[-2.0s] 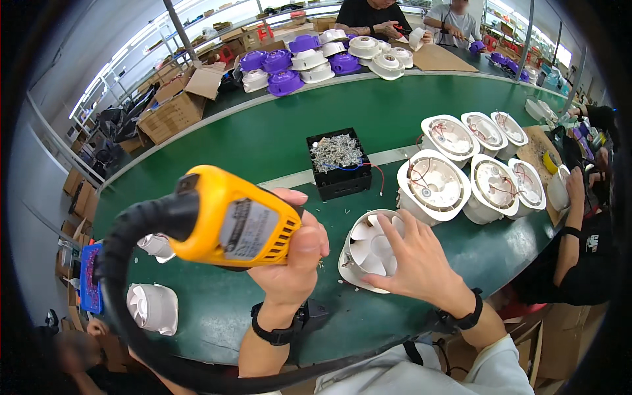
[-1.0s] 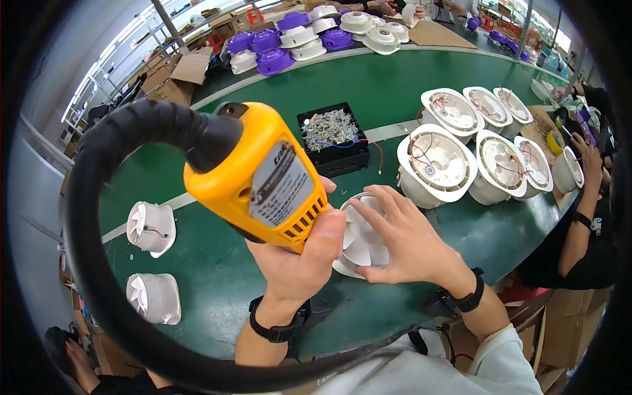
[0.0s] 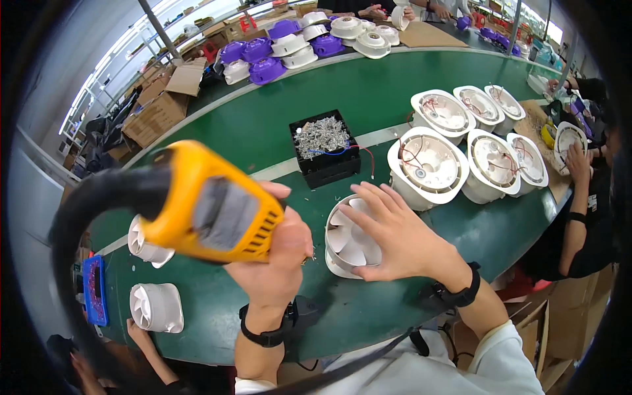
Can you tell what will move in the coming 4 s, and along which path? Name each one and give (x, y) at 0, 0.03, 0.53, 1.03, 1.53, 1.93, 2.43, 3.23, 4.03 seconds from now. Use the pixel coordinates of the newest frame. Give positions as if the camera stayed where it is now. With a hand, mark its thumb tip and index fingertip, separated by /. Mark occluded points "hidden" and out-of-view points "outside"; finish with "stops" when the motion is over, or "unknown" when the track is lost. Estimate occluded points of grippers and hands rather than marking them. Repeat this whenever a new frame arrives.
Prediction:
yellow electric screwdriver: (217, 209) (225, 205) (222, 196) (253, 195) (210, 200) (236, 193) (262, 195) (263, 177) (181, 198)
left hand: (283, 221)/(275, 188) (287, 215)/(276, 188) (283, 205)/(279, 183) (299, 215)/(297, 190) (261, 210)/(261, 180) (292, 220)/(284, 187) (313, 227)/(301, 196) (302, 196)/(294, 181) (235, 217)/(221, 191)
right hand: (361, 269)/(352, 209) (360, 269)/(353, 208) (350, 261)/(357, 203) (354, 261)/(359, 207) (367, 260)/(364, 199) (370, 272)/(356, 216) (364, 271)/(354, 217) (356, 275)/(364, 211) (334, 257)/(343, 204)

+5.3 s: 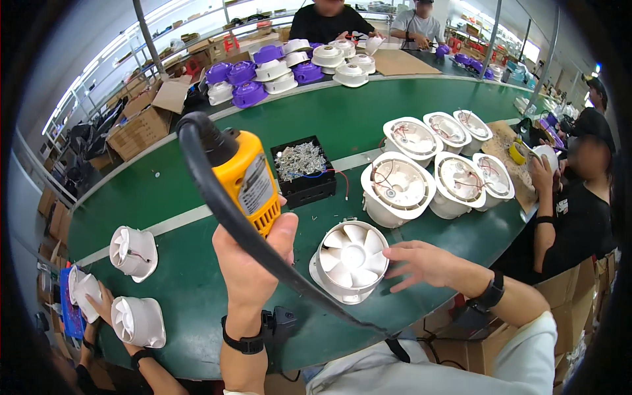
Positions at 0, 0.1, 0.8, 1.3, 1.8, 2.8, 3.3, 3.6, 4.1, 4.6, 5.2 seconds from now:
yellow electric screwdriver: (247, 186) (240, 198) (214, 209) (192, 230) (174, 252) (176, 365) (144, 364) (145, 364) (148, 365) (152, 367) (179, 324)
white fan housing: (350, 261) (350, 261) (376, 260) (419, 265) (439, 247) stops
white fan housing: (133, 253) (133, 253) (133, 253) (133, 253) (133, 253) (133, 253) (125, 251) (134, 239) (200, 232) (242, 214) (367, 293)
left hand: (288, 215)/(276, 200) (278, 214)/(269, 200) (265, 227)/(255, 204) (234, 233)/(231, 210) (214, 252)/(210, 216) (198, 362)/(177, 334) (169, 369)/(155, 343) (172, 363)/(162, 334) (178, 372)/(176, 336) (169, 377)/(153, 321) (216, 334)/(210, 271)
right hand: (385, 251)/(383, 260) (383, 266)/(380, 280) (402, 272)/(394, 279) (439, 289)/(451, 251) (451, 302)/(440, 291) (162, 299)/(145, 290) (147, 314)/(135, 294) (145, 298)/(139, 274) (185, 263)/(184, 248) (240, 257)/(238, 239) (364, 331)/(368, 314)

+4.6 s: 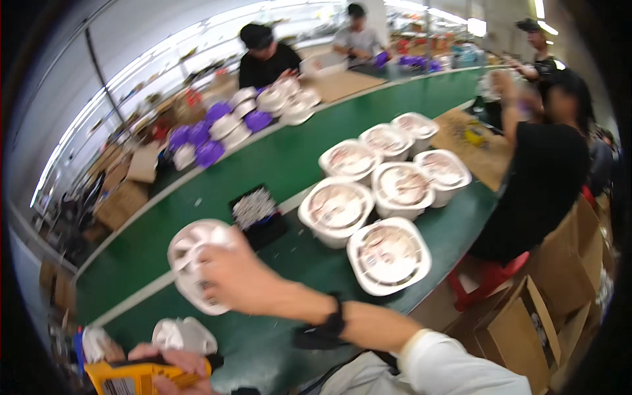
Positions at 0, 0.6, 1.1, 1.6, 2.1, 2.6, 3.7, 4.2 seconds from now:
yellow electric screwdriver: (143, 376) (153, 341) (176, 323) (183, 321) (188, 309) (164, 310) (155, 308) (189, 328)
white fan housing: (205, 265) (312, 313) (275, 296) (267, 289) (267, 287) (267, 283) (283, 295) (282, 290)
left hand: (152, 380)/(143, 347) (170, 343)/(174, 308) (203, 332)/(208, 293) (216, 325)/(214, 288) (232, 310)/(228, 282) (206, 306)/(197, 276) (171, 326)/(197, 286) (240, 333)/(230, 295)
right hand: (209, 299)/(205, 286) (331, 347)/(329, 331) (296, 294)/(279, 270) (290, 287)/(273, 269) (289, 290)/(275, 272) (285, 287)/(276, 262) (285, 263)/(273, 259) (308, 272)/(292, 257)

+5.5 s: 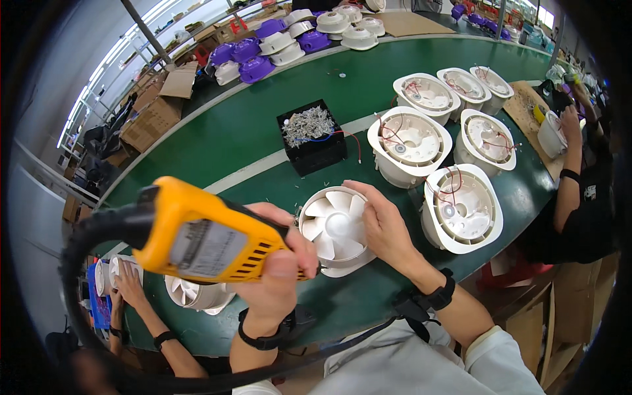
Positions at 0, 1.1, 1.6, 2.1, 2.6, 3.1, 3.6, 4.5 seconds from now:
yellow electric screwdriver: (217, 240) (151, 249) (151, 272) (185, 282) (249, 281) (251, 272) (238, 248) (185, 249)
white fan housing: (338, 230) (342, 225) (345, 226) (346, 236) (358, 224) (351, 224) (347, 229) (359, 238)
left hand: (283, 257)/(273, 211) (200, 259)/(217, 197) (184, 300)/(214, 215) (233, 329)/(259, 247) (322, 306)/(310, 234) (328, 286)/(310, 224) (300, 282)/(301, 220) (259, 259)/(252, 201)
right hand: (367, 209)/(351, 185) (382, 211)/(363, 183) (379, 212)/(376, 172) (371, 216)/(357, 182) (387, 219)/(379, 182) (382, 222)/(377, 184) (370, 217)/(368, 187) (388, 212)/(372, 197)

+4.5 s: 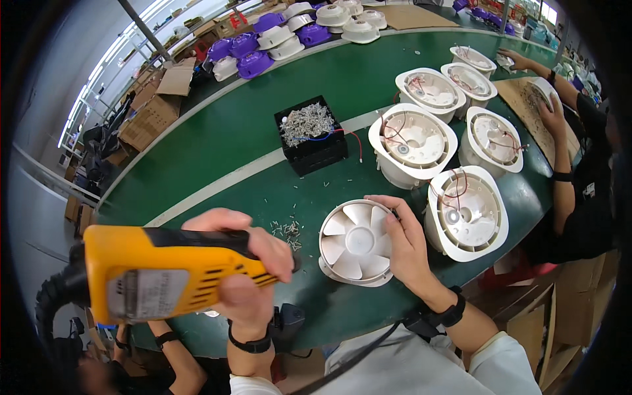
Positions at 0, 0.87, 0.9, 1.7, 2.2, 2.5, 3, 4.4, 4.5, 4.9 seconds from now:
yellow electric screwdriver: (173, 272) (116, 284) (118, 281) (138, 332) (223, 364) (232, 357) (241, 347) (311, 230) (320, 227) (305, 235)
white fan housing: (358, 243) (358, 235) (358, 235) (351, 247) (354, 258) (353, 257) (352, 259) (354, 260) (357, 258) (350, 252)
left hand: (247, 284)/(243, 214) (114, 294)/(134, 226) (115, 291)/(134, 224) (131, 351)/(139, 286) outside/(264, 316) (274, 390)/(271, 306) (318, 366)/(305, 287) (317, 259)/(298, 226) (324, 257)/(306, 226) (319, 263)/(300, 238)
right hand: (389, 216)/(373, 200) (281, 246)/(283, 241) (281, 244)/(283, 239) (344, 215)/(335, 201) (374, 230)/(377, 218) (384, 259)/(389, 230) (383, 268)/(388, 238) (406, 269)/(400, 255) (396, 262)/(388, 259) (375, 254)/(373, 257)

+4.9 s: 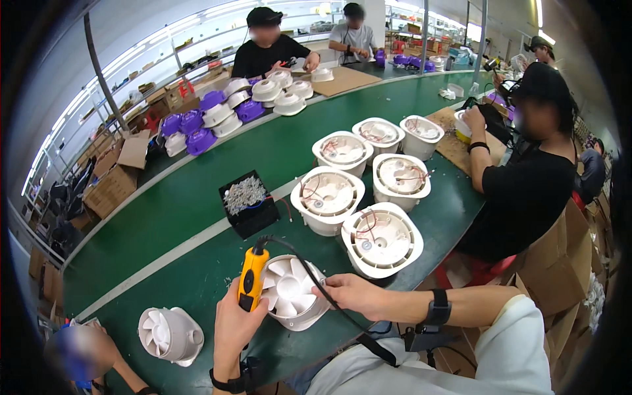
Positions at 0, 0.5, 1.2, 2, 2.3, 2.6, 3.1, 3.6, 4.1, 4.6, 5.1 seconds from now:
yellow electric screwdriver: (253, 279) (249, 282) (178, 357) (173, 331) (163, 321) (158, 327) (160, 324) (172, 327) (168, 343) (169, 380) outside
white fan housing: (382, 241) (382, 241) (382, 241) (382, 241) (385, 240) (406, 203) (391, 186) stops
white fan housing: (293, 291) (295, 281) (311, 262) (313, 260) (313, 260) (313, 260) (313, 260) (373, 269) (374, 240) (368, 246) (368, 246)
white fan housing: (400, 181) (400, 181) (400, 181) (427, 163) (424, 159) stops
left hand: (267, 300)/(250, 283) (265, 305)/(249, 286) (203, 332)/(172, 307) (199, 305)/(166, 270) (184, 299)/(155, 271) (179, 309)/(145, 288) (181, 305)/(150, 286) (175, 316)/(143, 299) (163, 353)/(117, 320) (196, 346)/(150, 327) outside/(140, 377)
right hand: (314, 289)/(315, 294) (309, 289)/(320, 259) (350, 315)/(327, 306) (419, 186)/(420, 170) (387, 284)/(379, 244) (407, 233)/(401, 203) (331, 297)/(317, 260) (383, 314)/(372, 289) (377, 283)/(370, 252) (244, 318)/(229, 310) (176, 348)/(164, 342)

